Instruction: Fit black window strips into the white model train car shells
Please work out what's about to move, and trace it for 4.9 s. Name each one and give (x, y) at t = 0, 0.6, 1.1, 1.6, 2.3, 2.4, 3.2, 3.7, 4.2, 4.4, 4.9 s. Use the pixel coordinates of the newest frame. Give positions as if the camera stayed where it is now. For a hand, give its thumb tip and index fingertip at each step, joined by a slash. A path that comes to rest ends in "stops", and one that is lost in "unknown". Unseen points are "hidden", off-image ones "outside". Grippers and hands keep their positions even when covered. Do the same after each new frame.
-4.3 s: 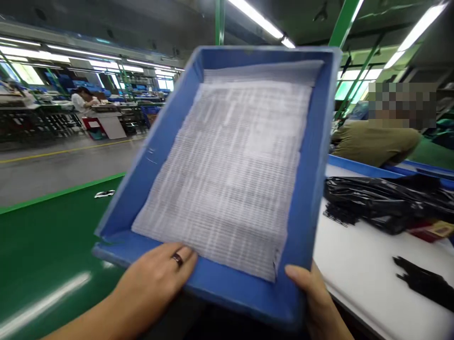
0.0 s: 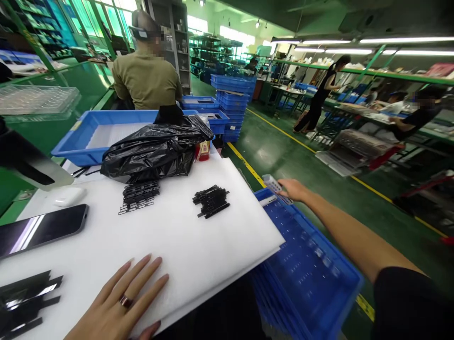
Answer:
white train car shell with red stripe: (277, 188) (186, 216) (150, 251) (143, 263) (135, 276) (131, 282) (133, 281) (118, 290) (126, 288) (125, 289) (129, 289)
black window frame strip: hidden hidden hidden hidden hidden hidden (125, 204) (69, 300) (77, 311) (76, 314) (83, 313)
left hand: (152, 312)/(170, 279) (53, 314)/(124, 290) (9, 326)/(68, 283) (4, 339)/(78, 278) (61, 306)/(96, 281) (60, 308)/(96, 284) (72, 301)/(102, 278) (60, 308)/(96, 282) (64, 307)/(96, 284) (65, 306)/(96, 283) (73, 309)/(95, 287)
right hand: (277, 192)/(277, 187) (175, 189)/(185, 174) (191, 234)/(181, 201) unknown

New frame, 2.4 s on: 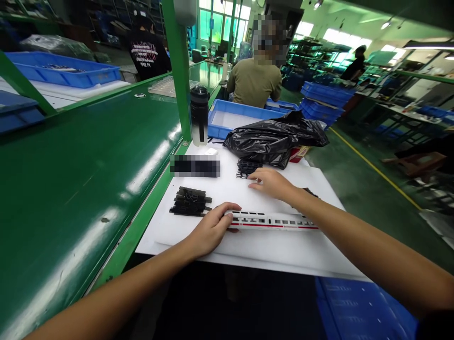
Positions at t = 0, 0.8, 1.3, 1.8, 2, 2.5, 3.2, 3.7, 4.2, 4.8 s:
white train car shell with red stripe: (273, 221) (262, 222) (272, 220) (273, 222) (273, 223) (274, 224) (274, 227) (273, 221) (270, 229) (263, 214)
black window frame strip: hidden (243, 170) (250, 210) (240, 219) (240, 220) (240, 222) (248, 229) hidden hidden hidden
black window frame strip: hidden hidden hidden hidden hidden hidden hidden hidden (250, 175) (244, 212)
left hand: (236, 212)/(242, 210) (237, 212)/(239, 210) (235, 212)/(242, 209) (234, 213)/(242, 211) (233, 212)/(242, 210) (236, 217)/(241, 212) (240, 225)/(242, 217) (238, 215)/(237, 206) (235, 211)/(236, 215) (230, 202)/(237, 207)
right hand: (251, 182)/(249, 178) (246, 176)/(247, 178) (260, 211)/(258, 213) (253, 222)/(248, 220) (254, 223)/(248, 220) (249, 223)/(243, 221) (258, 231)/(252, 216) (264, 228)/(260, 218) (255, 175)/(253, 177) (255, 209)/(255, 214)

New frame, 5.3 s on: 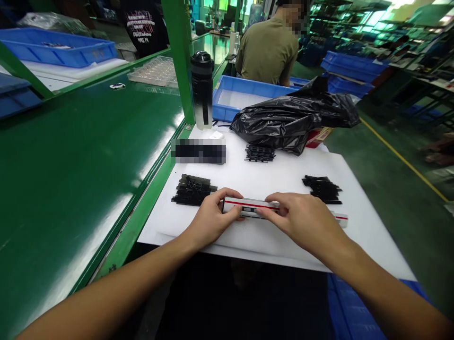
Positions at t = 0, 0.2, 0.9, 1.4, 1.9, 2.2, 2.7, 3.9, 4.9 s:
white train car shell with red stripe: (282, 211) (285, 213) (286, 215) (288, 214) (297, 218) (293, 223) (276, 223) (293, 218) (296, 223)
black tinted window strip: hidden hidden hidden hidden hidden hidden (189, 191) (256, 216) (260, 226)
left hand: (245, 206)/(244, 200) (244, 210)/(246, 202) (244, 210)/(245, 201) (244, 202)/(243, 196) (251, 221)/(249, 203) (251, 220)/(252, 206) (250, 224)/(253, 205) (246, 211)/(248, 202) (243, 224)/(255, 207)
right hand: (261, 209)/(267, 205) (259, 212)/(271, 216) (269, 212)/(275, 219) (266, 220)/(260, 211) (276, 221)/(266, 209) (263, 207)/(255, 202) (195, 192)/(201, 193) (268, 220)/(263, 219) (282, 226)/(272, 212)

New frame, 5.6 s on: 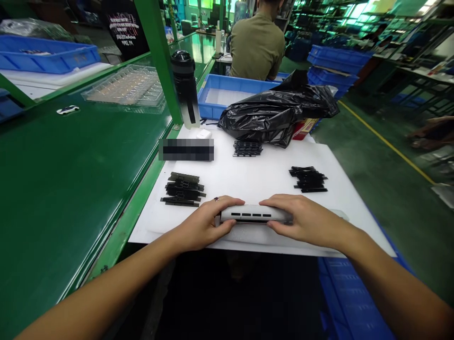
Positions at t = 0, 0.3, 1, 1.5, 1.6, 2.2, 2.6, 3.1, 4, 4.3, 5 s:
white train car shell with red stripe: (284, 215) (283, 218) (278, 213) (278, 213) (279, 212) (277, 211) (279, 215) (281, 216) (285, 218) (287, 218) (324, 237)
black tinted window strip: hidden hidden hidden (311, 172) (308, 161) (243, 210) (247, 218) (251, 219) (242, 221) (248, 217) hidden
left hand: (235, 221)/(248, 204) (240, 227)/(246, 206) (237, 206)/(237, 202) (234, 200)/(238, 199) (233, 197)/(238, 199) (234, 205)/(237, 201) (236, 214)/(236, 212) (236, 219)/(239, 220) (230, 221)/(243, 219) (229, 216)/(240, 205) (242, 235)/(250, 213)
right hand: (267, 223)/(256, 205) (266, 224)/(258, 209) (262, 210)/(267, 201) (316, 170)/(314, 172) (316, 170)/(313, 170) (261, 213)/(256, 205) (259, 217)/(261, 220) (266, 221)/(267, 225) (254, 221)/(261, 224) (265, 217)/(268, 220) (286, 236)/(276, 223)

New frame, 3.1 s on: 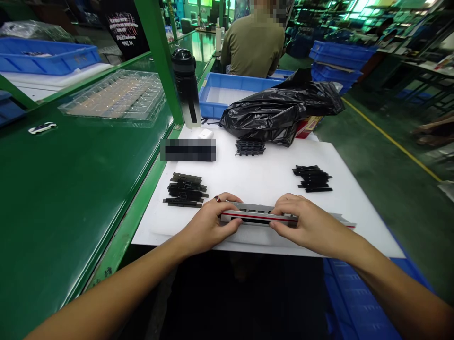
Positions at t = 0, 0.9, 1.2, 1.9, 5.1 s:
white train car shell with red stripe: (287, 217) (291, 219) (292, 220) (332, 240) hidden
black tinted window strip: (255, 221) (246, 223) (252, 219) hidden hidden
left hand: (240, 221)/(244, 221) (234, 224)/(247, 221) (233, 218)/(244, 206) (247, 238)/(254, 215) unknown
right hand: (271, 223)/(272, 227) (258, 222)/(265, 226) (270, 219)/(273, 222) (292, 239)/(282, 226) (354, 250)/(356, 249)

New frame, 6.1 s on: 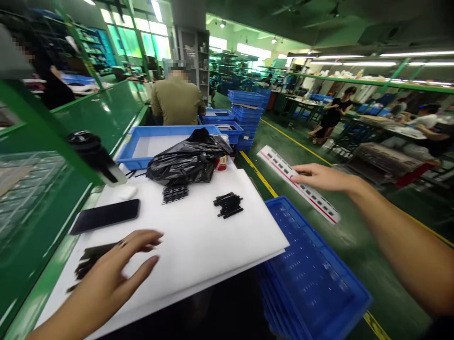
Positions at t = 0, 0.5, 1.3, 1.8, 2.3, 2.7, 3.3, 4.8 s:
white train car shell with red stripe: (298, 183) (194, 257) (171, 252) (179, 249) (180, 249) (183, 250) (185, 251) (178, 254)
black window frame strip: hidden hidden (156, 230) (154, 260) (156, 260) (162, 262) (166, 264) hidden
left hand: (160, 259)/(162, 229) (153, 263)/(156, 261) (140, 254)/(155, 245) (141, 255)/(155, 247) (146, 257)/(155, 249) (153, 261)/(155, 252) (153, 265)/(156, 255) (147, 258)/(156, 256)
right hand: (289, 182)/(284, 180) (186, 248)/(183, 242) (164, 222)/(168, 228) (161, 255)/(165, 263) (163, 254)/(166, 262) (167, 256)/(177, 246) (177, 257)/(175, 248) (180, 196)/(181, 197)

